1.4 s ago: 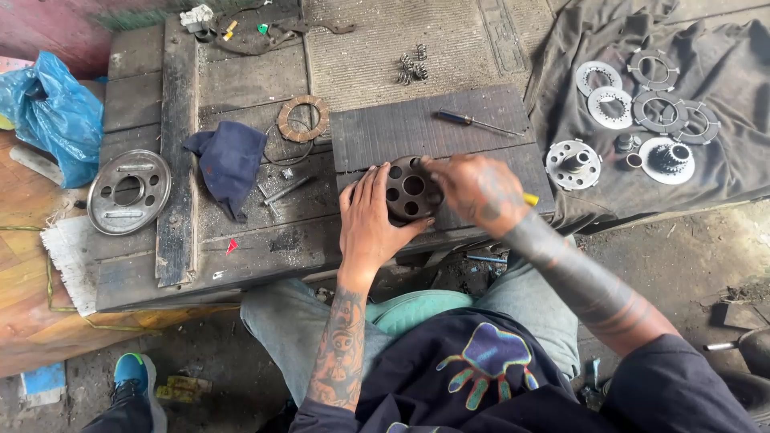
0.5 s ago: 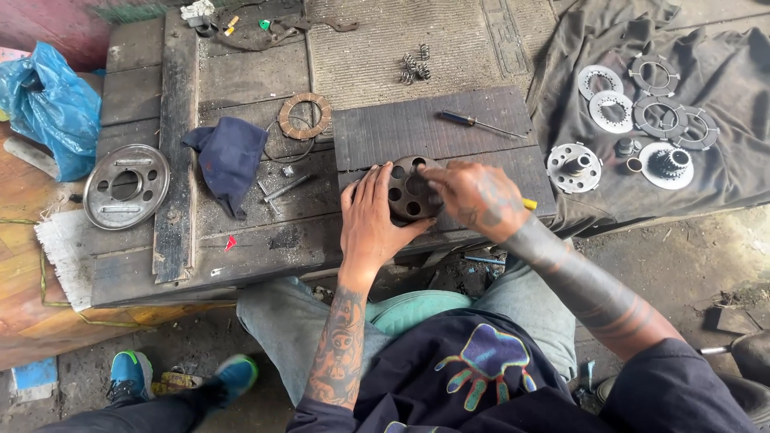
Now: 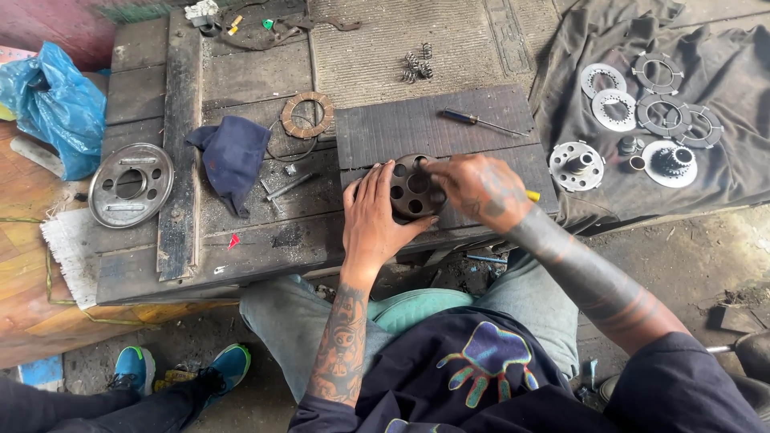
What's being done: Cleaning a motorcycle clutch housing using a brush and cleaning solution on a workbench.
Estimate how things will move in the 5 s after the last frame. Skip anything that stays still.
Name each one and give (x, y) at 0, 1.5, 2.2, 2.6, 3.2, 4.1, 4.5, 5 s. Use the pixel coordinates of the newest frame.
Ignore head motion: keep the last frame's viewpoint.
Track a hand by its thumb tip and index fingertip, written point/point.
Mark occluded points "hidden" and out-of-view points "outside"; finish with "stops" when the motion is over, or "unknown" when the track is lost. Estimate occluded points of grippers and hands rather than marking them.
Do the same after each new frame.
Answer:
right hand: (439, 177)/(428, 172) (439, 184)/(426, 179) (434, 186)/(421, 181) (446, 172)/(435, 164) (444, 171)/(436, 162) (440, 177)/(425, 167) (442, 164)/(434, 154) (443, 171)/(434, 163)

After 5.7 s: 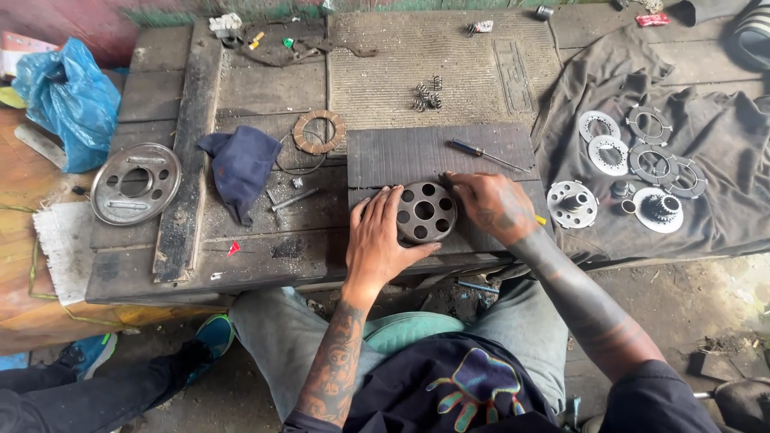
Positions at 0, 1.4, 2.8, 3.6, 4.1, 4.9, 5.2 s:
round metal clutch housing with holes: (425, 212) (429, 223) (428, 223) (429, 222) (428, 223) stops
yellow-handled brush: (492, 200) (495, 221) (487, 225) (497, 216) (489, 226) (524, 234) (525, 236)
left hand: (432, 253)/(400, 188) (438, 262)/(412, 197) (438, 260)/(413, 197) (435, 259)/(413, 197) (436, 261)/(413, 199) (444, 270)/(408, 193) (438, 267)/(410, 197)
right hand: (460, 188)/(450, 180) (461, 210)/(448, 202) (448, 219)/(436, 211) (460, 208)/(448, 198) (449, 216)/(436, 210) (508, 222)/(504, 202) (508, 226)/(506, 205)

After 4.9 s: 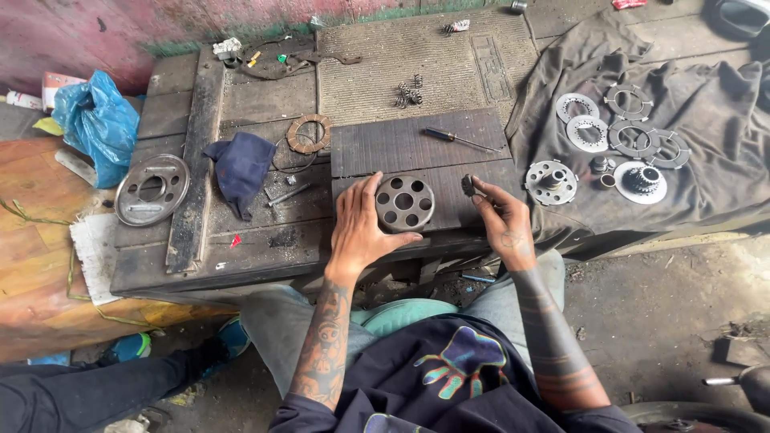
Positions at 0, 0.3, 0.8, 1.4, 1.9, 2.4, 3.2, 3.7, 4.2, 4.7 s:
yellow-handled brush: (491, 204) (491, 206) (476, 212) (464, 211) (466, 200) (457, 204) (456, 205) (489, 186) (463, 186) (460, 182)
right hand: (474, 194)/(470, 176) (475, 198)/(471, 179) (456, 204)/(454, 184) (434, 199)/(430, 184) (431, 194)/(424, 194) (426, 197)/(411, 192) (425, 202)/(410, 194) (452, 171)/(447, 162) (427, 189)/(418, 179) (419, 187)/(413, 182)

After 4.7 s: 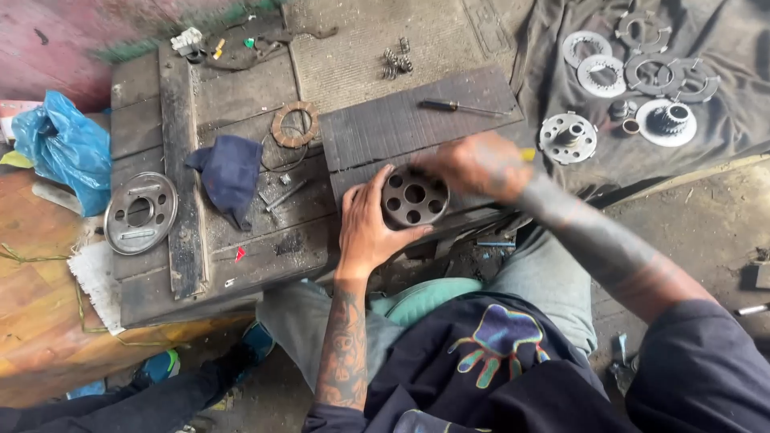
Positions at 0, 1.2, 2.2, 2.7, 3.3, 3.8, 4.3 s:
yellow-handled brush: (474, 161) (452, 159) (457, 175) (444, 167) (460, 130) (482, 103) (487, 100)
left hand: (428, 234)/(388, 167) (427, 232)/(374, 172) (424, 233)/(377, 176) (423, 229)/(378, 176) (417, 229)/(387, 174) (429, 233)/(388, 177) (423, 238)/(398, 190)
right hand: (429, 173)/(421, 168) (410, 168)/(399, 166) (415, 180)/(407, 184) (406, 163)/(397, 162) (436, 133)/(423, 118) (447, 130)/(444, 128) (452, 126)/(446, 123)

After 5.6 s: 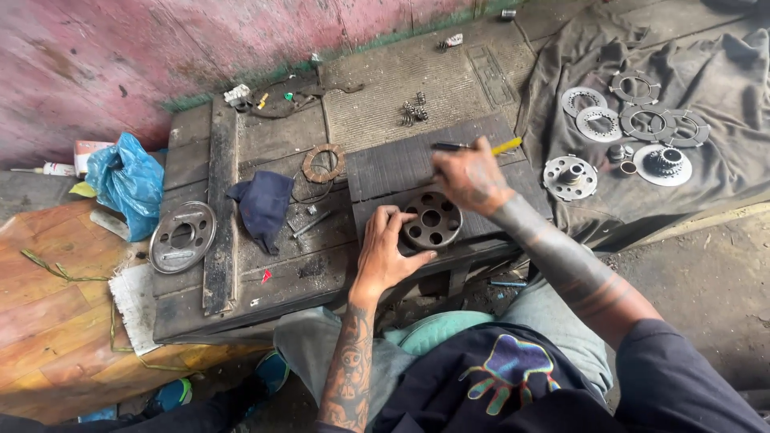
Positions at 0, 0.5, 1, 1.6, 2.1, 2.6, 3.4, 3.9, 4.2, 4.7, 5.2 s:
yellow-handled brush: (473, 162) (505, 197) (474, 183) (477, 191) (478, 187) (483, 183) (459, 181) (466, 168) (456, 163) (465, 164) (455, 173)
left hand: (431, 259)/(413, 220) (439, 247)/(402, 221) (437, 245)/(399, 211) (436, 245)/(398, 211) (436, 245)/(398, 211) (436, 245)/(397, 211) (437, 245)/(402, 213) stops
right hand: (440, 182)/(439, 179) (473, 201)/(475, 194) (444, 198)/(446, 194) (445, 198)/(448, 194) (448, 194)/(450, 189) (452, 189)/(456, 185) (430, 204)/(433, 198) (438, 189)/(441, 184) (427, 186)/(431, 180) (435, 187)/(440, 179) (426, 192)/(430, 187)

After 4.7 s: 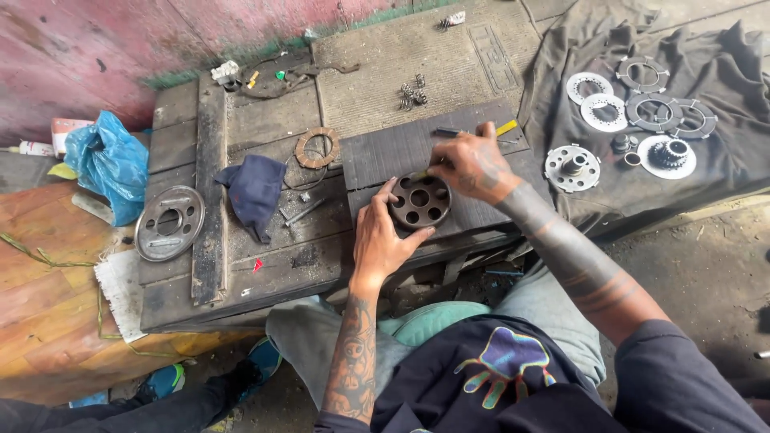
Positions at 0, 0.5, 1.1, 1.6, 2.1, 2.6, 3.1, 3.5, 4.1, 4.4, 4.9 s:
yellow-handled brush: (464, 152) (453, 161) (478, 148) (490, 206) (483, 222) (484, 226) (490, 231) (488, 229) (496, 231) (498, 223) (487, 232)
left hand: (431, 237)/(396, 208) (432, 235)/(396, 207) (436, 236)/(394, 206) (422, 235)/(390, 189) (435, 238)/(402, 189) (433, 236)/(407, 196) stops
right hand: (433, 175)/(438, 167) (423, 181)/(427, 175) (442, 155)/(448, 148) (477, 201)/(466, 185) (466, 219)/(439, 208) (462, 213)/(436, 212) (463, 216)/(440, 223) (459, 222)/(439, 220) (475, 222)/(451, 211) (477, 215)/(450, 207) (460, 225)/(439, 224)

